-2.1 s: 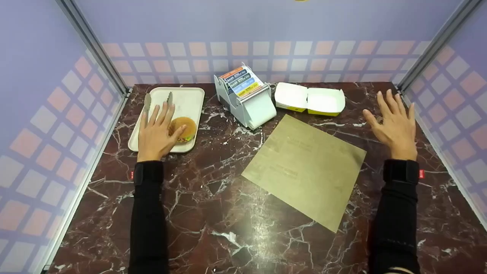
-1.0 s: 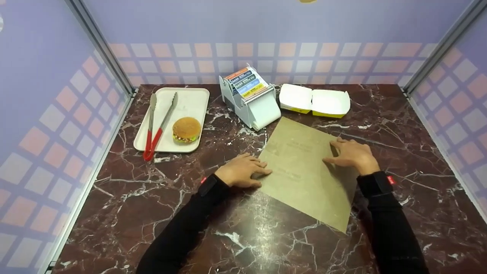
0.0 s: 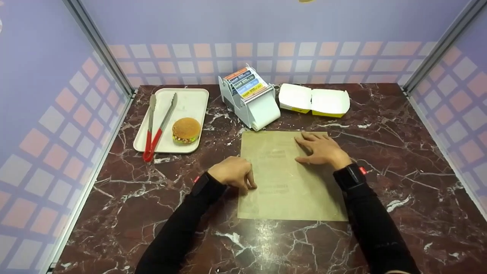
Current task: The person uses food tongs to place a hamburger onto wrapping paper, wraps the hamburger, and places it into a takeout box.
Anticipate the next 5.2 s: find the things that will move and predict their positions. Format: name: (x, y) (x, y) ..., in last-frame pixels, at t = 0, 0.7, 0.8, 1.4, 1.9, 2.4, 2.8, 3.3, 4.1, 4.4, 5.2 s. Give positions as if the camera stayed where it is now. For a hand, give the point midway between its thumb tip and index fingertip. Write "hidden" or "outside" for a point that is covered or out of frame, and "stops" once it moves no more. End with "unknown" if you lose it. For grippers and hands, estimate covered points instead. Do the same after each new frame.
metal tongs with red handles: (157, 126) (157, 126) (157, 126) (158, 125) (156, 122) (155, 99) (197, 91) (274, 114) (296, 117) (315, 108) (347, 101)
right hand: (293, 144) (316, 121) (321, 119) unknown

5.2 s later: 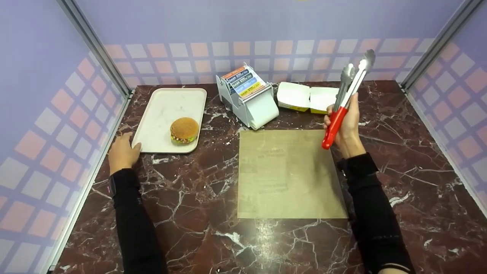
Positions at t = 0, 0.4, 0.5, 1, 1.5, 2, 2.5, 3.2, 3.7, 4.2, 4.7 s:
metal tongs with red handles: (346, 99) (344, 103) (339, 101) (236, 124) (219, 140) (217, 136) (218, 136) (224, 139) (251, 130) (311, 136) (325, 150)
hamburger: (184, 130) (184, 130) (184, 130) (184, 130) (184, 130) (187, 124) (185, 123) (187, 127) (207, 129) (269, 137) (283, 159)
right hand: (341, 95) (340, 97) (332, 96) (235, 112) (207, 138) (211, 134) (212, 134) (221, 130) (250, 124) (309, 128) (325, 142)

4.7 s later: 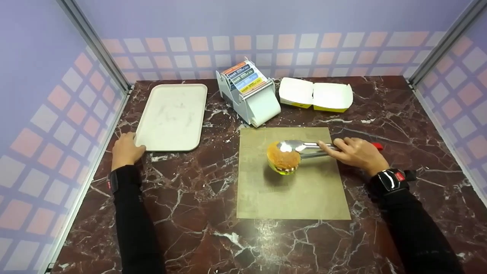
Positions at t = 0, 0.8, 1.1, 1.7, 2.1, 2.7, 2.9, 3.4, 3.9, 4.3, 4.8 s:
metal tongs with red handles: (327, 149) (332, 151) (335, 150) (351, 144) (378, 136) (381, 95) (409, 88) (407, 99) (404, 96) (401, 95) (371, 97)
hamburger: (284, 158) (286, 161) (288, 162) (292, 158) (298, 158) stops
left hand: (137, 138) (137, 138) (137, 137) (136, 137) (136, 137) (137, 137) (136, 137) (137, 137) (137, 137) (136, 135) (179, 106)
right hand: (327, 141) (327, 144) (330, 138) (347, 126) (380, 113) (391, 91) (382, 87) (377, 88) (377, 87) (390, 83) (362, 85)

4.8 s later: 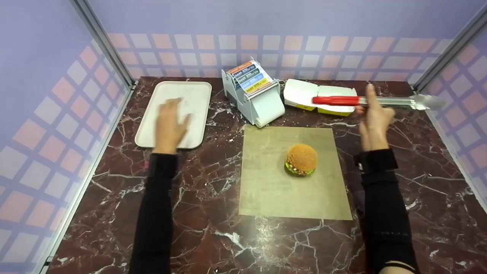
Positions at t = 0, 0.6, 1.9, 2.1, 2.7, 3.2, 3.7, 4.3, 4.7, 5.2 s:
metal tongs with red handles: (377, 101) (313, 115) (217, 76) (190, 77) (167, 107) (164, 111) (162, 115) (159, 116) stops
left hand: (183, 103) (265, 121) (186, 100) (167, 104) (148, 129) (151, 127) (151, 127) (153, 128) (157, 107) (241, 134)
right hand: (369, 89) (296, 107) (347, 81) (358, 81) (319, 131) stops

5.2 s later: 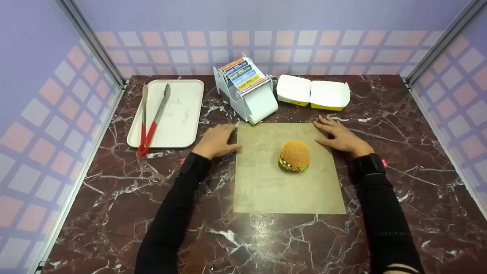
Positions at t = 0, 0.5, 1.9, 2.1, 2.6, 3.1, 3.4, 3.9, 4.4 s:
left hand: (235, 131) (242, 142) (279, 138) (285, 150) (291, 165) (292, 165) (291, 165) (289, 156) (288, 155)

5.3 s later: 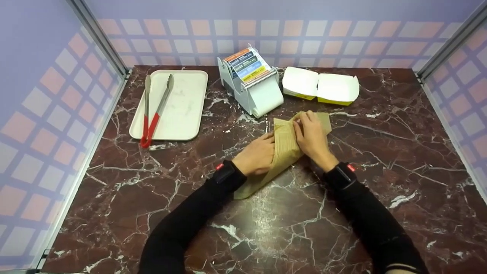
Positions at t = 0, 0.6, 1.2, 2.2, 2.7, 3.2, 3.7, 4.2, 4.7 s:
left hand: (280, 148) (274, 139) (287, 145) (293, 143) stops
right hand: (291, 118) (282, 118) (281, 116) (289, 118) (299, 115) (332, 111) (314, 127) (305, 114) (289, 127)

